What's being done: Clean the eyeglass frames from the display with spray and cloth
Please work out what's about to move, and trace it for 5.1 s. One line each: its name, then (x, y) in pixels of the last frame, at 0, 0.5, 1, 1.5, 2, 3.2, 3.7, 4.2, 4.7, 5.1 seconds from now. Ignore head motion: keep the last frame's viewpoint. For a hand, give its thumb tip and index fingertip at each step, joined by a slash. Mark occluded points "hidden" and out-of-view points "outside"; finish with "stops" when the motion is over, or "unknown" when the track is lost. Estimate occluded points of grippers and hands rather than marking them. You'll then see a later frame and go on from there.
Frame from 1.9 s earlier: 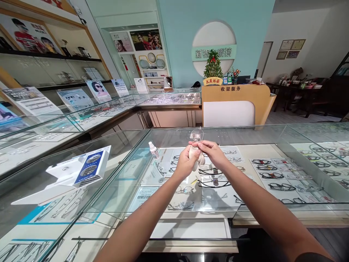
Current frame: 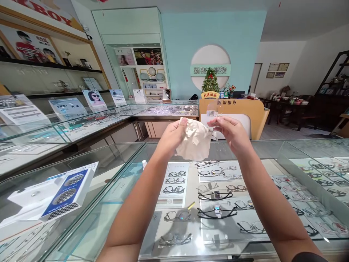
thin light metal eyeglasses: (213, 124) (203, 133) (201, 132) (202, 132) (202, 132) (202, 134) (203, 134) (203, 137) (200, 136) (201, 133)
cream cleaning cloth: (195, 140) (188, 137) (195, 141) (194, 139) (196, 138) (194, 138) stops
left hand: (190, 117)/(192, 129) (186, 115)/(191, 125) (197, 120)/(204, 124) (201, 125)/(198, 132) (205, 131)/(201, 129) (206, 130)/(200, 132) (202, 133)/(201, 131) (196, 123)/(197, 134) (194, 121)/(196, 132) (204, 130)/(200, 130)
right hand: (216, 118)/(210, 124) (205, 133)/(201, 140) (204, 131)/(200, 137) (203, 133)/(199, 140) (202, 134)/(199, 140) (201, 138)/(199, 144) (205, 135)/(204, 142) (203, 136)/(201, 143) (199, 140)/(198, 146) (202, 136)/(200, 143)

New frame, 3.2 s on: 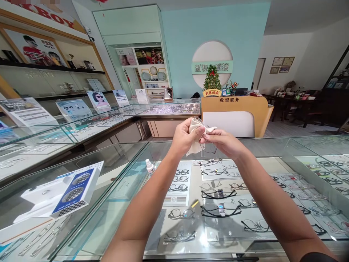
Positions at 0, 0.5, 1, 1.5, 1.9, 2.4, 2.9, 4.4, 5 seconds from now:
thin light metal eyeglasses: (204, 132) (205, 132) (205, 135) (202, 135) (203, 132) (211, 127) (211, 130) (208, 111) (209, 111)
cream cleaning cloth: (196, 137) (197, 137) (197, 136) (195, 134) (195, 135) (192, 137) (195, 134) (180, 123) (182, 124)
left hand: (208, 128)/(202, 130) (204, 132)/(203, 129) (197, 121)/(199, 132) (196, 119)/(198, 130) (206, 128)/(202, 128) (188, 115)/(192, 119) (213, 141)/(208, 118) (200, 122)/(189, 108) (201, 121)/(188, 111)
right hand: (203, 136)/(201, 142) (207, 133)/(206, 140) (205, 134)/(203, 141) (201, 138)/(200, 144) (204, 134)/(202, 142) (214, 125)/(211, 132) (218, 132)/(221, 142) (217, 121)/(224, 107) (218, 119)/(228, 107)

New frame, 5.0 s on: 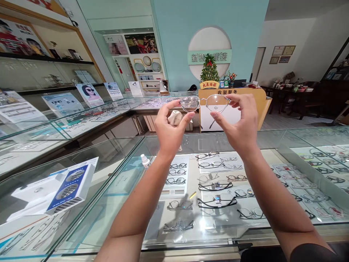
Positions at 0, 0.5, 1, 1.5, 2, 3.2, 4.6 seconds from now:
left hand: (195, 114)/(181, 103) (197, 115)/(180, 106) (197, 116)/(179, 104) (199, 120)/(180, 104) (196, 117)/(182, 104) stops
right hand: (213, 112)/(224, 99) (213, 113)/(223, 97) (213, 114)/(221, 98) (214, 114)/(221, 98) (214, 115)/(220, 100) (225, 104)/(220, 103) (222, 103)/(220, 105)

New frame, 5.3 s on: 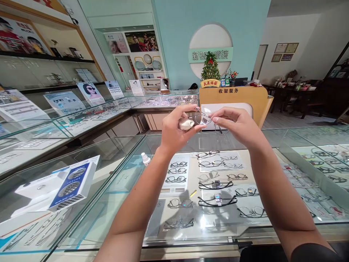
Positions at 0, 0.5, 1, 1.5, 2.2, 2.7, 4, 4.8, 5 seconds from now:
thin light metal eyeglasses: (204, 118) (210, 117) (211, 115) (213, 115) (203, 115) (205, 126) (217, 170) (214, 170) (214, 170)
cream cleaning cloth: (186, 124) (184, 123) (183, 131) (178, 149) (180, 151) (183, 154) stops
left hand: (208, 130)/(196, 108) (205, 125)/(194, 99) (190, 135)/(182, 138) (190, 144)/(183, 142) (209, 119)/(206, 122) (207, 126)/(203, 130) (213, 172)/(213, 172) (213, 162)/(212, 164) (213, 163)/(212, 164)
right hand: (211, 119)/(212, 122) (215, 120)/(215, 122) (215, 118)/(216, 118) (214, 119)/(217, 120) (206, 117)/(207, 120) (218, 113)/(217, 119) (224, 105)/(226, 115) (224, 108)/(224, 117) (224, 107)/(223, 116)

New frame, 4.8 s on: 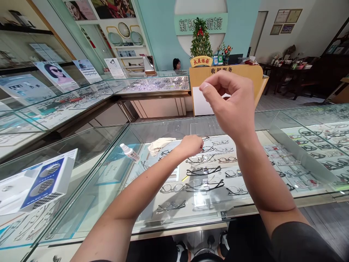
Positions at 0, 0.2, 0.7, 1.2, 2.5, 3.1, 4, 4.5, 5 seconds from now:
thin light metal eyeglasses: (202, 157) (202, 157) (204, 157) (197, 115) (204, 159) (200, 160) stops
dark round-rimmed eyeglasses: (208, 149) (208, 149) (208, 149) (208, 149) (208, 149) (205, 148) (176, 99) (174, 94) (169, 93)
left hand: (200, 149)/(200, 151) (200, 150)/(199, 151) (204, 161)/(201, 160) (197, 113)/(198, 117) (201, 159)/(202, 160) (200, 149)/(200, 151) (178, 100)/(180, 103) (171, 99)/(171, 104) (171, 97)/(171, 104)
right hand: (203, 86)/(203, 98) (202, 84)/(202, 97) (203, 86)/(201, 98) (204, 82)/(204, 96) (195, 81)/(207, 106) (193, 86)/(203, 111) (178, 105)/(183, 110) (205, 85)/(205, 91) (186, 101)/(180, 95)

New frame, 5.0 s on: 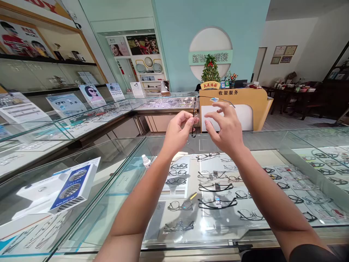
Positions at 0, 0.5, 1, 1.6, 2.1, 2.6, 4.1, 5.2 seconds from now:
dark round-rimmed eyeglasses: (196, 115) (192, 113) (190, 112) (194, 126) (199, 142) (214, 150) (197, 171) (205, 158)
small spray bottle: (146, 162) (146, 162) (146, 162) (146, 162) (146, 161) (179, 147) (188, 161) (148, 152)
left hand: (196, 118)/(195, 122) (193, 115)/(190, 120) (191, 113)/(188, 118) (190, 127)/(192, 129) (155, 160)/(148, 155) (185, 145)/(179, 142) (188, 152)/(192, 163) (154, 154)/(150, 152)
right hand: (207, 121)/(203, 116) (211, 120)/(209, 124) (209, 125)/(213, 134) (192, 136)/(189, 131) (201, 146)/(197, 143) (211, 148)/(208, 151) (198, 161)/(195, 169) (207, 151)/(202, 157)

